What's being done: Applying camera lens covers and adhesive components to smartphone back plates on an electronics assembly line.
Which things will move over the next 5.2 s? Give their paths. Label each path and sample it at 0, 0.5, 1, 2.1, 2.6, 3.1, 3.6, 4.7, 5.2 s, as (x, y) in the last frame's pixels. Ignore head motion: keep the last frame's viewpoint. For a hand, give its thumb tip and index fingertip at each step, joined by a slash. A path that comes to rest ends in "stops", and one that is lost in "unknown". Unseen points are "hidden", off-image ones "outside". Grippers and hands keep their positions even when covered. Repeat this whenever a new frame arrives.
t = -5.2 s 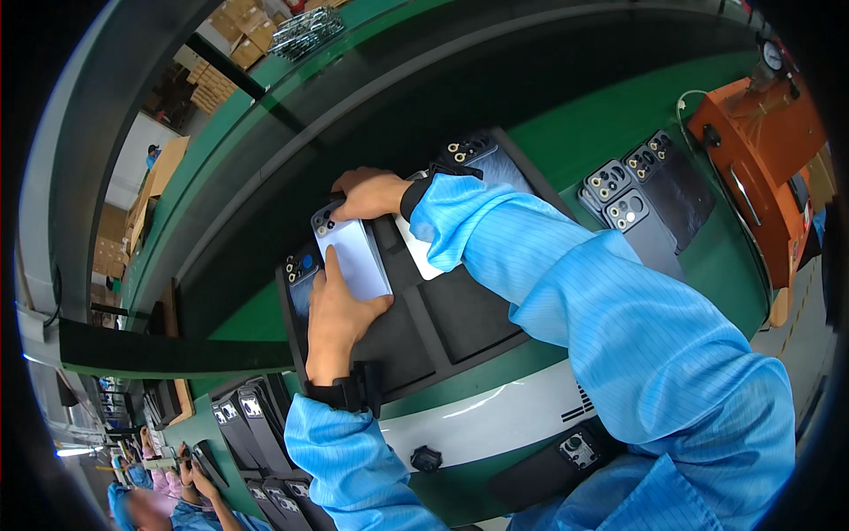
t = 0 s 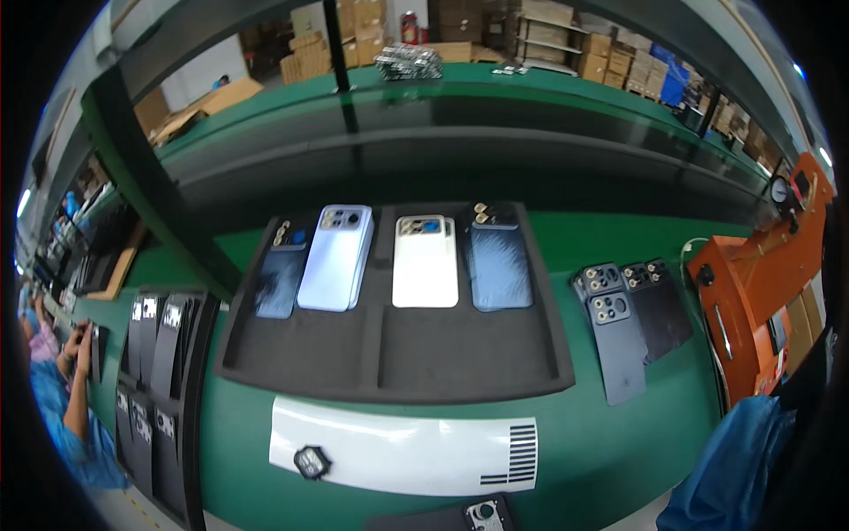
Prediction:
dark back plate with silver camera bracket: (444, 519) (444, 519) (444, 519) (448, 527) (474, 529) (456, 287) (467, 338) (471, 349) (476, 350)
black tweezers: hidden hidden hidden (590, 478) (611, 472) (613, 445) (609, 444) (612, 445) (570, 459)

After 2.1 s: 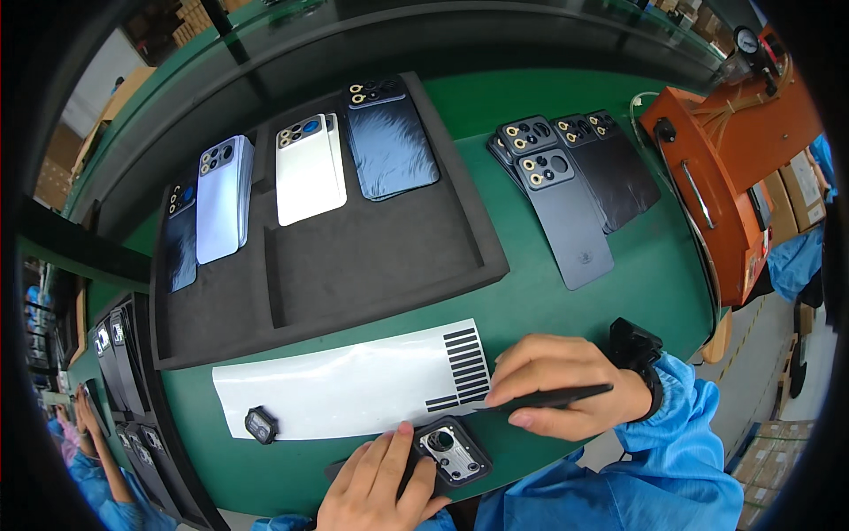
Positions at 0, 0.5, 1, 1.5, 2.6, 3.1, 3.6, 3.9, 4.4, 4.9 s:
dark back plate with silver camera bracket: (409, 469) (414, 479) (321, 196) (351, 250) (365, 261) (373, 258) stops
black tweezers: (548, 398) (572, 391) (569, 354) (565, 351) (569, 351) (521, 373) (489, 362) (488, 355) (504, 374) (483, 383)
left hand: (433, 501)/(427, 459) (444, 518)/(417, 460) (358, 157)/(311, 135) (379, 290)/(382, 205) (367, 297)/(366, 228) (434, 477)/(429, 419) unknown
right hand: (512, 418)/(492, 399) (529, 406)/(513, 391) (530, 373)/(515, 353) (531, 369)/(515, 354) (531, 370)/(516, 349) (503, 395)/(480, 372) (477, 388)/(462, 367) (473, 382)/(464, 364) (484, 410)/(474, 398) (464, 417)/(460, 396)

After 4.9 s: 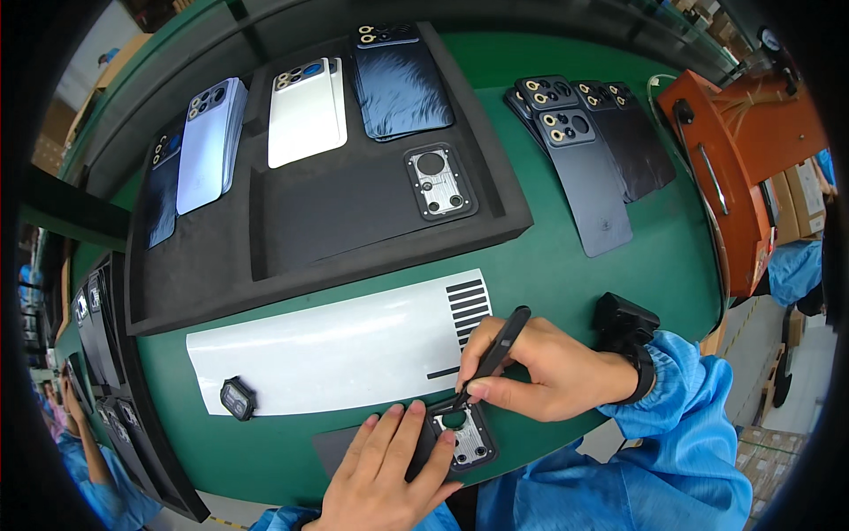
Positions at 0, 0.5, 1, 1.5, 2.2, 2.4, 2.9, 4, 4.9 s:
black tweezers: (494, 357) (494, 362) (499, 365) (500, 362) (500, 367) (500, 367) (500, 367) (491, 466) (491, 466)
left hand: (444, 486)/(450, 439) (454, 484)/(450, 441) (457, 478)/(451, 431) (458, 480)/(450, 430) (457, 481)/(449, 425) (457, 482)/(451, 423) (466, 486)/(441, 430) (458, 479)/(457, 432) (455, 481)/(460, 432)
right hand: (471, 395)/(467, 371) (472, 397)/(468, 373) (473, 402)/(466, 384) (473, 398)/(473, 374) (473, 399)/(471, 376) (474, 399)/(471, 377) (473, 398)/(470, 376) (496, 450)/(465, 417) (501, 458)/(462, 413)

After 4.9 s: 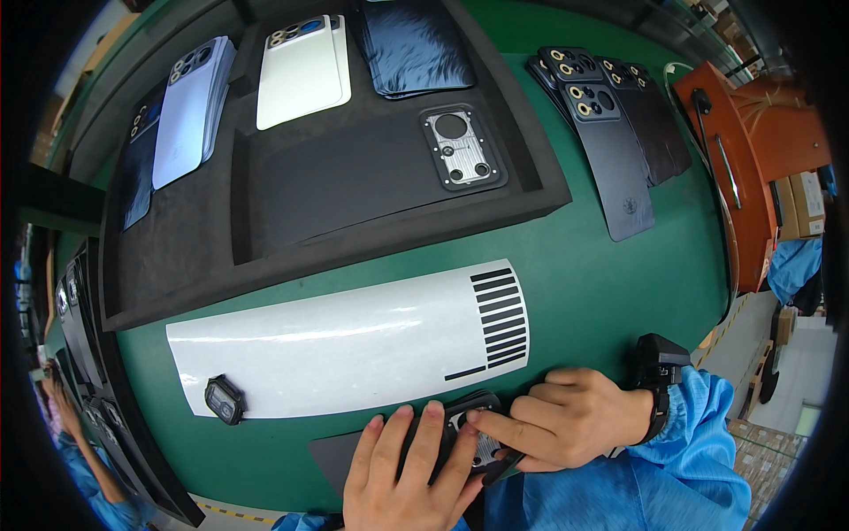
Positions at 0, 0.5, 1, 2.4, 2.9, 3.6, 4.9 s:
dark back plate with silver camera bracket: (414, 447) (414, 447) (414, 447) (414, 447) (416, 449) (372, 170) (387, 174)
black tweezers: (505, 465) (502, 462) (505, 459) (528, 440) (570, 434) (569, 436) (524, 329)
left hand: (465, 480)/(473, 429) (474, 476)/(468, 433) (469, 474)/(466, 427) (470, 475)/(468, 425) (460, 485)/(463, 435) (412, 210)/(417, 141) (441, 471)/(457, 403)
right hand: (513, 454)/(475, 409) (500, 458)/(464, 416) (516, 445)/(482, 407) (520, 436)/(498, 392) (540, 431)/(531, 389) (547, 433)/(545, 394) (501, 367)/(489, 344)

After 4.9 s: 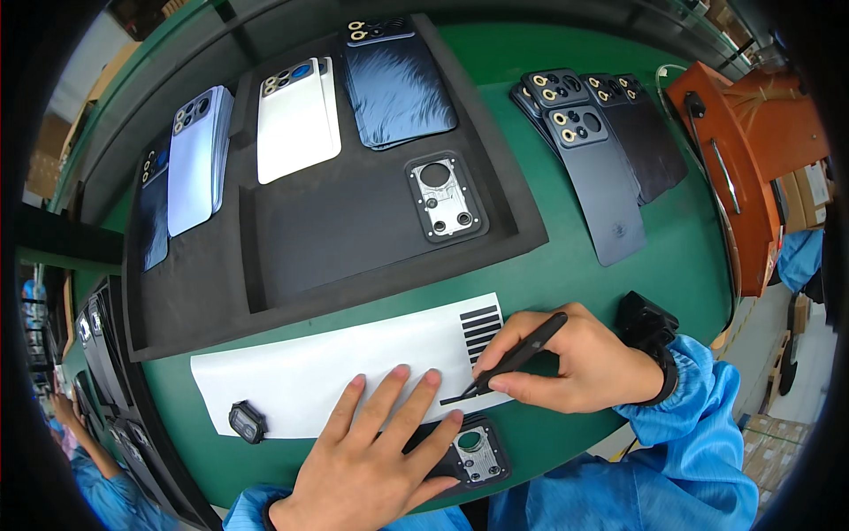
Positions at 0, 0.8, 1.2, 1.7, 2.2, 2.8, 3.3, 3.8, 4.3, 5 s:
black tweezers: (515, 356) (521, 388) (527, 385) (528, 384) (531, 386) (529, 387) (530, 387) (531, 388) (543, 412) (505, 470)
left hand: (443, 484)/(456, 423) (450, 499)/(469, 455) (450, 496)/(470, 455) (452, 495)/(470, 454) (453, 496)/(471, 448) (453, 497)/(471, 441) unknown
right hand: (494, 390)/(482, 371) (497, 426)/(486, 413) (494, 420)/(496, 400) (495, 419)/(497, 399) (496, 420)/(497, 398) (495, 419)/(496, 399) (495, 421)/(497, 401) (496, 421)/(497, 404) (507, 434)/(501, 415) (516, 444)/(482, 429)

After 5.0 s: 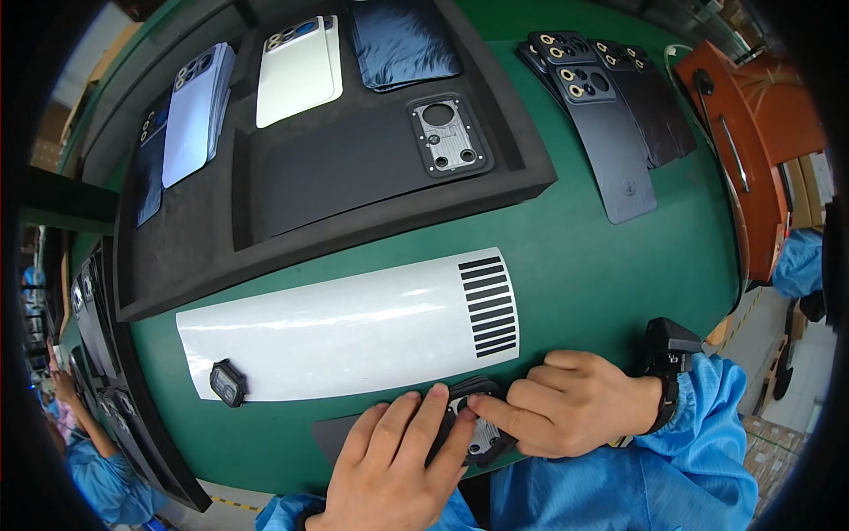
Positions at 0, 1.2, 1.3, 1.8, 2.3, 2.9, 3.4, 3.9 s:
dark back plate with silver camera bracket: (415, 434) (415, 434) (415, 434) (415, 434) (431, 467) (350, 162) (370, 162) (370, 162)
black tweezers: (504, 445) (504, 444) (504, 444) (508, 446) (575, 396) (556, 392) (611, 365) (548, 228)
left hand: (451, 467)/(466, 418) (452, 467)/(469, 417) (452, 467)/(468, 417) (449, 470)/(467, 419) (458, 507)/(473, 449) (370, 203)/(394, 124) (414, 428)/(420, 365) (461, 397)/(463, 321)
right hand: (516, 416)/(480, 396) (523, 418)/(483, 390) (521, 419)/(481, 390) (526, 427)/(487, 389) (561, 399)/(529, 352) (553, 386)/(533, 356) (571, 377)/(571, 354) (523, 257)/(510, 231)

